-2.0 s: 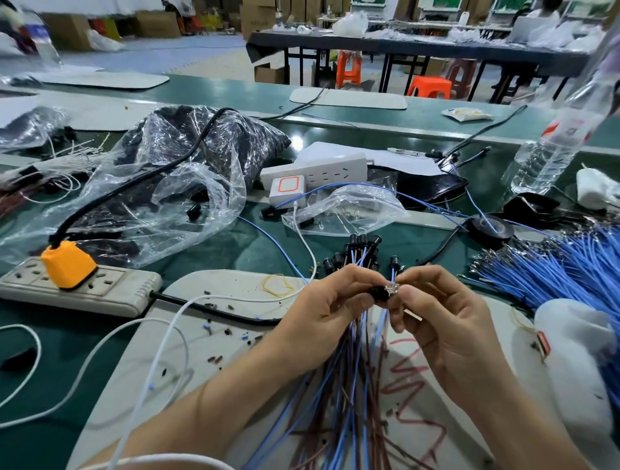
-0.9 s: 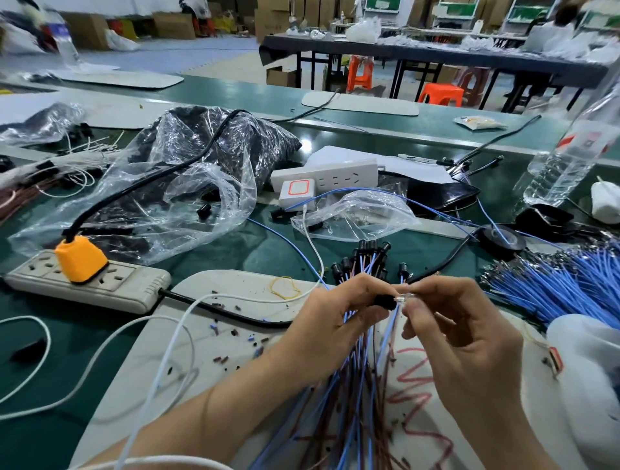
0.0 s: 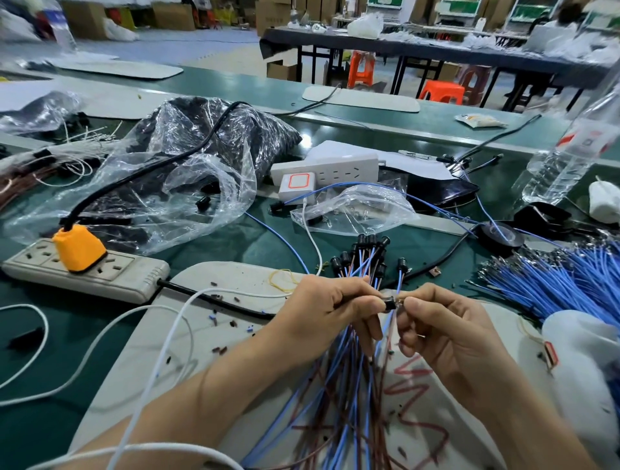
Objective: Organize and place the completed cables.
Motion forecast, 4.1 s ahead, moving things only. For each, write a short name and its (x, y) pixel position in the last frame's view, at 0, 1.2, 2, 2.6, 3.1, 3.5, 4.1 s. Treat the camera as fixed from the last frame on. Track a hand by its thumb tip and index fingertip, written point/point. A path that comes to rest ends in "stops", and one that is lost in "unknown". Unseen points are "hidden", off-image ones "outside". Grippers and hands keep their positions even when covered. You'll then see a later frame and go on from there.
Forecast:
black lamp socket with blue and brown wires: (387, 304) (377, 286) (377, 299) (388, 307) (385, 308) (382, 291) (380, 298)
small clear bulb: (399, 301) (398, 286) (391, 299) (400, 305) (397, 304) hidden hidden
left hand: (379, 300)/(378, 312) (369, 287)/(378, 282) (377, 296)/(383, 289) (384, 303)/(385, 300) (390, 314)/(387, 300) (387, 292)/(388, 279) (397, 302)/(380, 286)
right hand: (404, 311)/(400, 313) (409, 294)/(407, 285) (391, 309)/(389, 301) (404, 316)/(391, 307) (390, 314)/(397, 314) (410, 292)/(401, 289) (378, 304)/(369, 303)

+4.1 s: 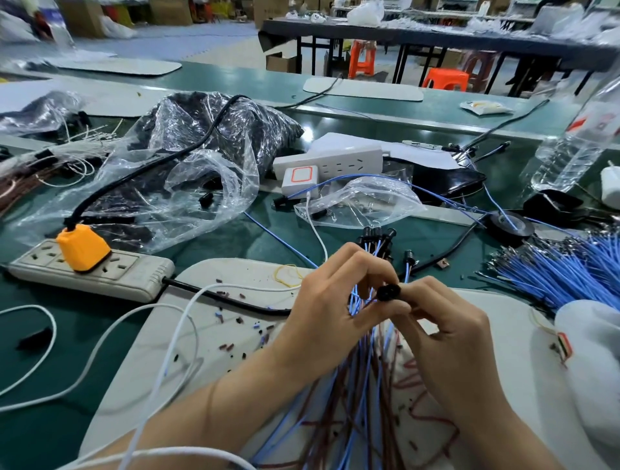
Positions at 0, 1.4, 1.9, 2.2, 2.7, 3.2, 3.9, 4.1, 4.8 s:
black lamp socket with blue and brown wires: (387, 292) (398, 287) (402, 287) (400, 283) (393, 279) (400, 282) (393, 283) (393, 286) (399, 292)
left hand: (405, 296)/(387, 280) (401, 290)/(399, 273) (405, 292)/(405, 271) (401, 287)/(403, 265) (401, 287)/(393, 267) (403, 286)/(399, 271) (395, 291)/(385, 278) (397, 289)/(388, 278) (402, 290)/(398, 279)
right hand: (385, 298)/(376, 297) (388, 298)/(386, 294) (392, 295)/(388, 292) (393, 290)/(391, 288) (392, 297)/(392, 300) (392, 289)/(388, 291) (381, 300)/(379, 295) (386, 299)/(384, 300) (380, 307)/(372, 293)

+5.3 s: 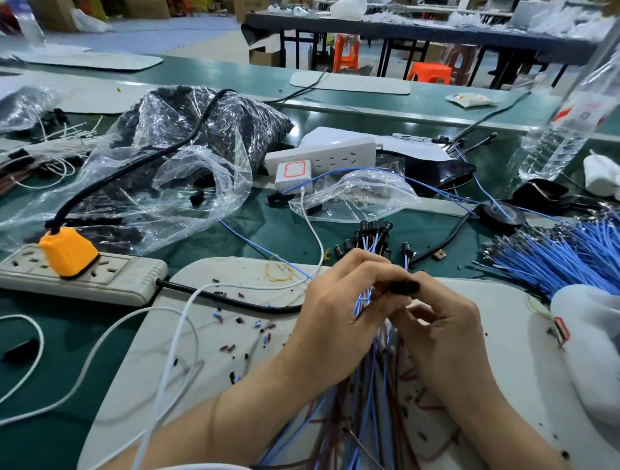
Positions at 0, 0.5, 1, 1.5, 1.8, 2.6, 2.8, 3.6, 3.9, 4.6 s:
black lamp socket with blue and brown wires: (404, 287) (404, 287) (419, 276) (412, 281) (408, 281) (409, 285) (413, 284) (410, 284) (413, 280) (399, 287)
left hand: (398, 285)/(399, 269) (407, 285)/(405, 269) (402, 289)/(402, 270) (402, 294)/(401, 284) (404, 291)/(403, 286) (421, 297)/(409, 284) (425, 298)/(414, 287) (396, 291)/(397, 285) (399, 282)/(411, 270) (388, 287)/(396, 278)
right hand: (384, 295)/(374, 273) (387, 297)/(385, 285) (414, 281)/(419, 258) (398, 285)/(405, 274) (393, 288)/(403, 277) (396, 290)/(409, 272) (399, 290)/(411, 273) (398, 287)/(410, 273) (400, 286)/(408, 269) (389, 295)/(394, 276)

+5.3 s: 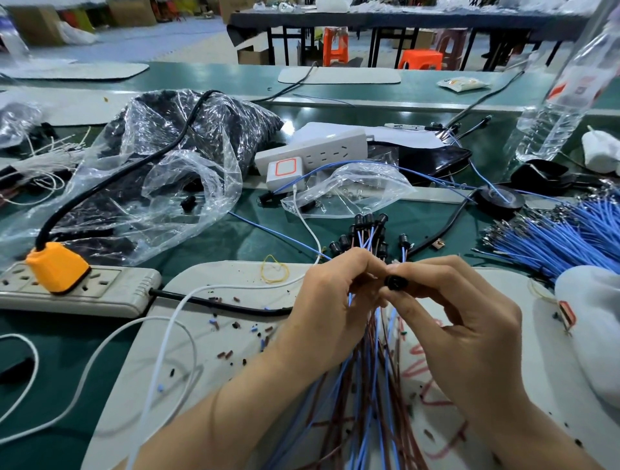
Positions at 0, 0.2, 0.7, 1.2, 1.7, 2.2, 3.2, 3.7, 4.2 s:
black lamp socket with blue and brown wires: (395, 282) (399, 282) (395, 265) (398, 268) (404, 280) (392, 270) (390, 274) (391, 278) (388, 273)
left hand: (376, 279)/(385, 275) (372, 279)/(382, 279) (378, 273)/(381, 270) (400, 272)/(397, 247) (400, 280)/(403, 265) (396, 269)/(398, 256) (395, 272)/(388, 260) (395, 272)/(386, 260) (392, 272)/(383, 256)
right hand: (386, 290)/(390, 267) (391, 285)/(396, 269) (409, 268)/(419, 259) (394, 275)/(394, 269) (390, 279)/(393, 272) (389, 280)/(386, 279) (388, 282)/(381, 283) (387, 283)/(376, 286) (380, 284)/(376, 287)

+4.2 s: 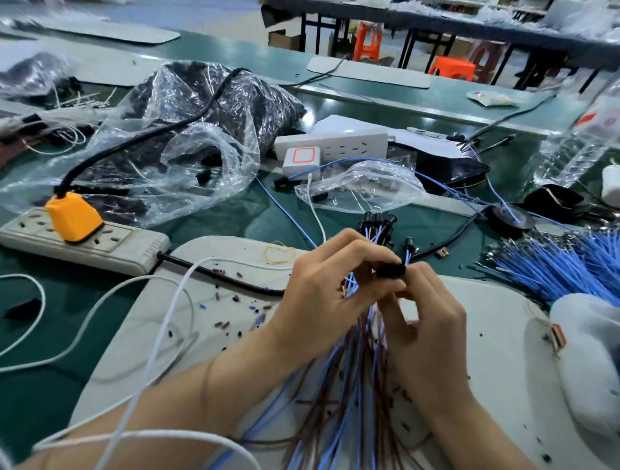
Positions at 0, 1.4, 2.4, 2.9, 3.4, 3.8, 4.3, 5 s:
black lamp socket with blue and brown wires: (390, 270) (406, 268) (403, 273) (402, 272) (402, 277) (404, 271) (398, 267) (400, 265)
left hand: (395, 270)/(389, 253) (382, 269)/(384, 271) (388, 272)/(399, 266) (388, 276)/(392, 269) (384, 272)/(398, 264) (380, 266)/(399, 254) (399, 276)/(413, 254) (396, 269)/(409, 253)
right hand: (381, 280)/(377, 283) (399, 274)/(408, 259) (393, 280)/(404, 263) (393, 277)/(403, 263) (387, 283)/(406, 267) (388, 275)/(409, 260) (392, 276)/(414, 259) (391, 277)/(393, 275)

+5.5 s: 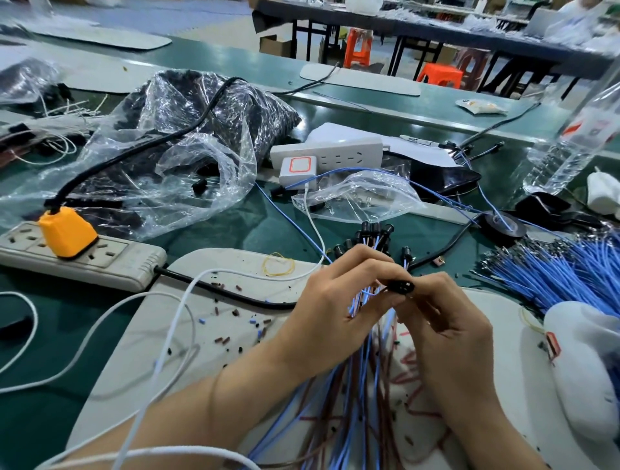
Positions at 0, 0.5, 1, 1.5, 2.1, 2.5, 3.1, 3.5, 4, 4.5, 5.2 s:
black lamp socket with blue and brown wires: (399, 286) (392, 281) (384, 283) (385, 273) (399, 287) (394, 273) (401, 279) (407, 278) (414, 287) (409, 286) (409, 291)
small clear bulb: hidden hidden hidden (426, 271) (418, 286) (439, 276) (432, 278) hidden hidden hidden hidden
left hand: (393, 282)/(397, 270) (385, 279)/(388, 268) (386, 281)/(390, 269) (386, 280)/(396, 262) (394, 293)/(406, 276) (386, 273)/(406, 261) (392, 281)/(405, 268) (395, 280)/(391, 267) (399, 287)/(403, 277) (393, 291)/(401, 276) (392, 286)/(397, 281)
right hand: (384, 293)/(392, 293) (378, 295)/(378, 286) (376, 295)/(377, 291) (432, 273)/(433, 266) (419, 286)/(422, 287) (442, 275)/(455, 281) (450, 270)/(443, 273) (413, 286)/(414, 266) (396, 290)/(408, 276) (391, 292)/(398, 277) (394, 293)/(402, 276)

